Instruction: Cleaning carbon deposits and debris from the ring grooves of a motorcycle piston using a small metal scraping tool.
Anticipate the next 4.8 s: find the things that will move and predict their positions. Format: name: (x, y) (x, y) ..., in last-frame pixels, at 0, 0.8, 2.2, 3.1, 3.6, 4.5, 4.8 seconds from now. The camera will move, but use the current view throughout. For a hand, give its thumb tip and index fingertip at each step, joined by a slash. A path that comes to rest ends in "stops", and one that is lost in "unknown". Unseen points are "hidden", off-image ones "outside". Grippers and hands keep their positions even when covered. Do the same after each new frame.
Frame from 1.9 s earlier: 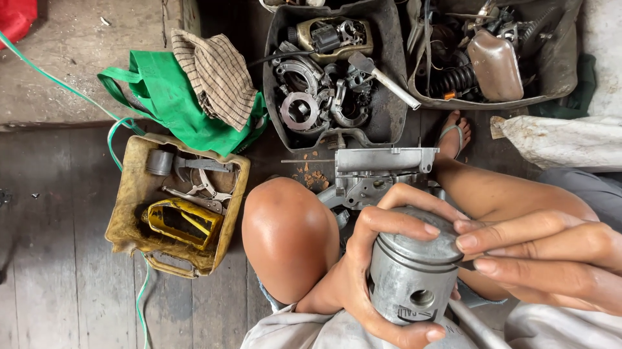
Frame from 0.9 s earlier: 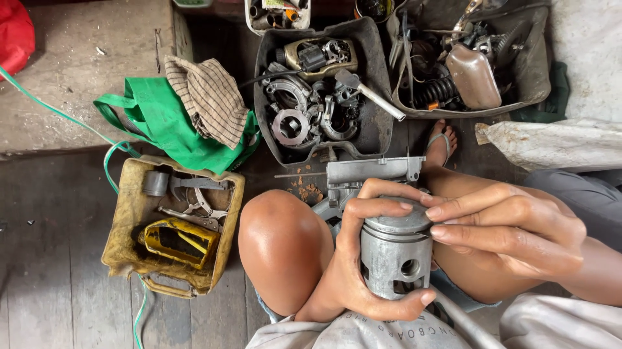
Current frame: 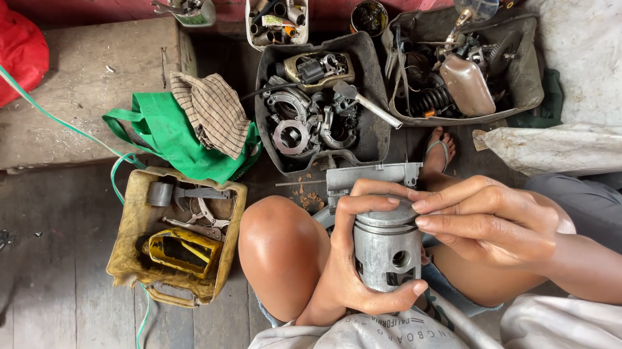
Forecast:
silver motorcycle piston: (387, 246) (381, 243) (391, 237) (396, 231) (392, 233) (392, 230) (391, 227)
small thin metal scraper: (412, 224) (400, 221) (426, 219) (420, 214) (416, 211) (410, 207) hidden
left hand: (422, 283)/(394, 204) (415, 279)/(382, 195) (429, 273)/(400, 193) (432, 256)/(404, 185) (428, 257)/(391, 185) (425, 253)/(389, 186) (424, 247)/(386, 182)
right hand: (422, 223)/(425, 226) (422, 222)/(414, 223) (450, 230)/(438, 225) (432, 209)/(427, 206) (429, 217)/(427, 210) (421, 204)/(423, 207) (421, 200)/(421, 204)

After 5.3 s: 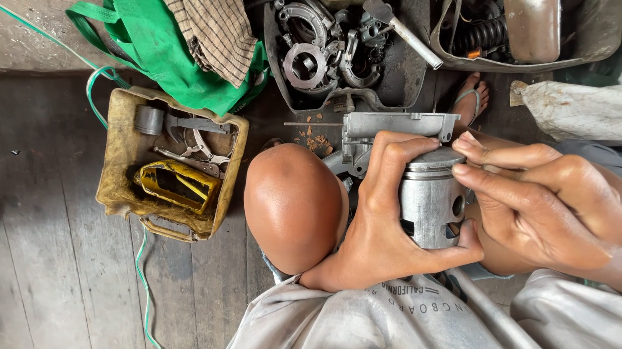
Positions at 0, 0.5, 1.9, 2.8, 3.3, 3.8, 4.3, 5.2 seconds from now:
silver motorcycle piston: (432, 198) (429, 191) (424, 212) (421, 209) (421, 213) (418, 207) (428, 194) (430, 188)
left hand: (471, 224)/(437, 142) (463, 221)/(431, 141) (462, 249)/(435, 151) (464, 241)/(423, 150) (462, 237)/(427, 151) (455, 236)/(431, 149) (457, 238)/(438, 134) (466, 222)/(441, 131)
right hand: (472, 158)/(465, 173) (460, 156)/(459, 158) (458, 182)/(466, 186) (458, 177)/(470, 180) (444, 178)/(452, 184) (442, 181)/(438, 173) (448, 164)/(441, 160) (444, 161)/(443, 155)

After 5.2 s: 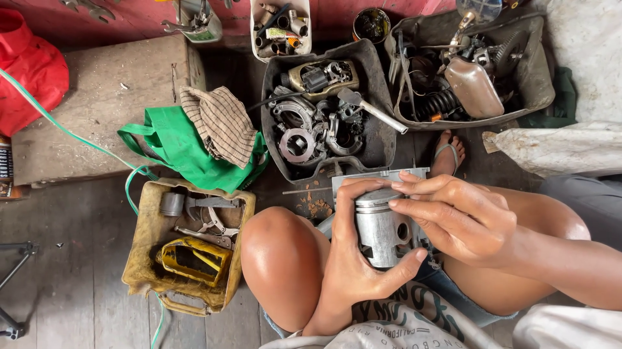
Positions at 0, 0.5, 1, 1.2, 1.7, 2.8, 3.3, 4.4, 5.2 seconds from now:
silver motorcycle piston: (386, 228) (383, 226) (385, 228) (388, 230) (400, 233) (397, 235) (396, 235) (401, 239) (399, 242)
small thin metal scraper: hidden hidden hidden hidden (424, 208) (420, 211) (417, 211) (416, 216) (410, 218)
left hand: (419, 253)/(385, 183) (416, 244)/(381, 183) (427, 253)/(381, 185) (430, 258)/(386, 185) (441, 270)/(395, 183) (440, 267)/(393, 190) (441, 270)/(392, 187) (441, 267)/(395, 193) (441, 273)/(390, 197)
right hand: (403, 206)/(397, 201) (401, 202)/(394, 197) (410, 210)/(402, 208) (423, 206)/(409, 210) (433, 197)/(436, 201) (437, 206)/(430, 211) (439, 218)/(425, 210) (444, 226)/(424, 214) (441, 231)/(422, 217)

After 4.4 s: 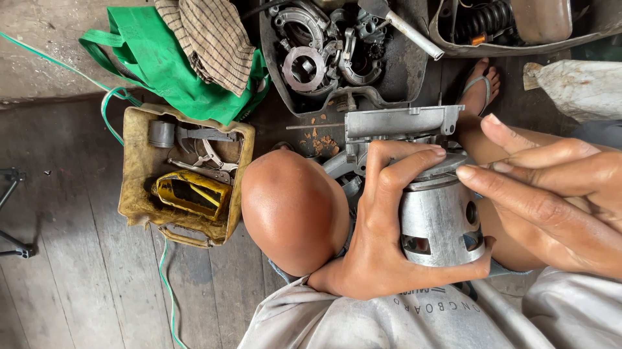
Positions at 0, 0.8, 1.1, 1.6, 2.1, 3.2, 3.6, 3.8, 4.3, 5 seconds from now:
silver motorcycle piston: (439, 210) (439, 215) (441, 218) (445, 226) (448, 220) (447, 229) (446, 218) (450, 218) (450, 221) (450, 230)
small thin metal scraper: (454, 175) (447, 179) (449, 182) (454, 193) hidden (470, 201) (460, 191) (460, 190) (460, 193) (458, 200)
left hand: (487, 246)/(442, 150) (489, 256)/(437, 156) (491, 244)/(433, 158) (492, 261)/(449, 167) (487, 244)/(449, 159) (495, 269)/(460, 174) (492, 249)/(455, 161) (495, 249)/(457, 160) (496, 265)/(455, 163) (493, 278)/(462, 170)
right hand: (487, 189)/(469, 176) (485, 196)/(468, 180) (492, 208)/(465, 188) (490, 206)/(472, 201) (492, 209)/(471, 191) (496, 218)/(486, 210) (499, 227)/(475, 196) (495, 222)/(474, 194) (493, 227)/(474, 200) (506, 234)/(471, 213)

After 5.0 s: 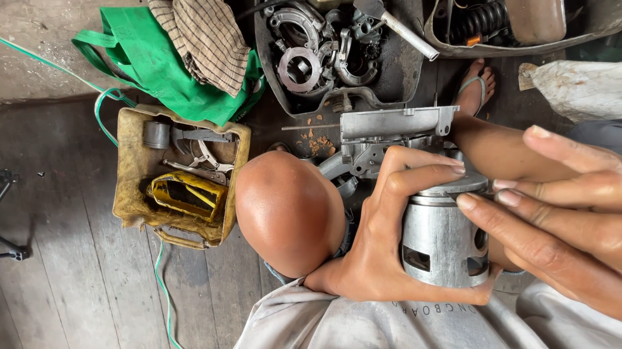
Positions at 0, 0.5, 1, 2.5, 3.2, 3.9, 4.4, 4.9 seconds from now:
silver motorcycle piston: (445, 231) (450, 231) (448, 229) (439, 244) (443, 248) (435, 230) (436, 217) (431, 201)
small thin metal scraper: (453, 200) (464, 203) (461, 204) hidden hidden (478, 194) (474, 189) (461, 172)
left hand: (488, 278)/(456, 171) (497, 260)/(459, 173) (495, 265)/(464, 178) (486, 269)/(467, 212) (485, 277)/(477, 214) (484, 270)/(441, 171) (480, 245)/(446, 164) (452, 206)/(438, 149)
right hand: (501, 233)/(466, 212) (497, 219)/(481, 215) (498, 226)/(472, 213) (491, 219)/(499, 230) (496, 232)/(509, 233) (495, 192)/(499, 194) (493, 193)/(492, 195) (487, 180)/(476, 175)

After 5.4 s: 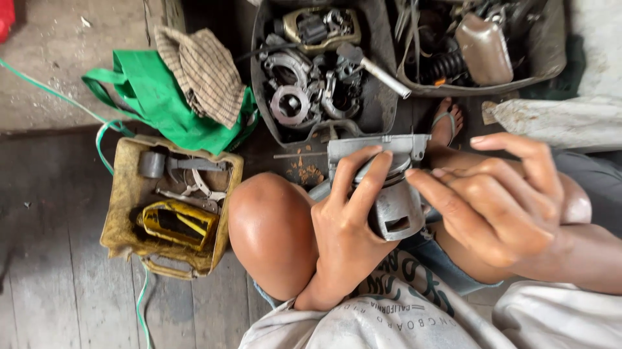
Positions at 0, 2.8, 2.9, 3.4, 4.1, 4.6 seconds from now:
silver motorcycle piston: (392, 197) (397, 328) (393, 327) (388, 333) (286, 253) (240, 286)
left hand: (408, 203)/(389, 154) outside/(394, 285) outside/(384, 287) outside/(362, 277) (327, 302)/(298, 207) outside/(214, 208)
right hand: (426, 176)/(412, 171) (584, 245)/(548, 212) (564, 226)/(518, 202) (552, 192)/(457, 170) (442, 320)/(395, 293) (469, 287)/(412, 242)

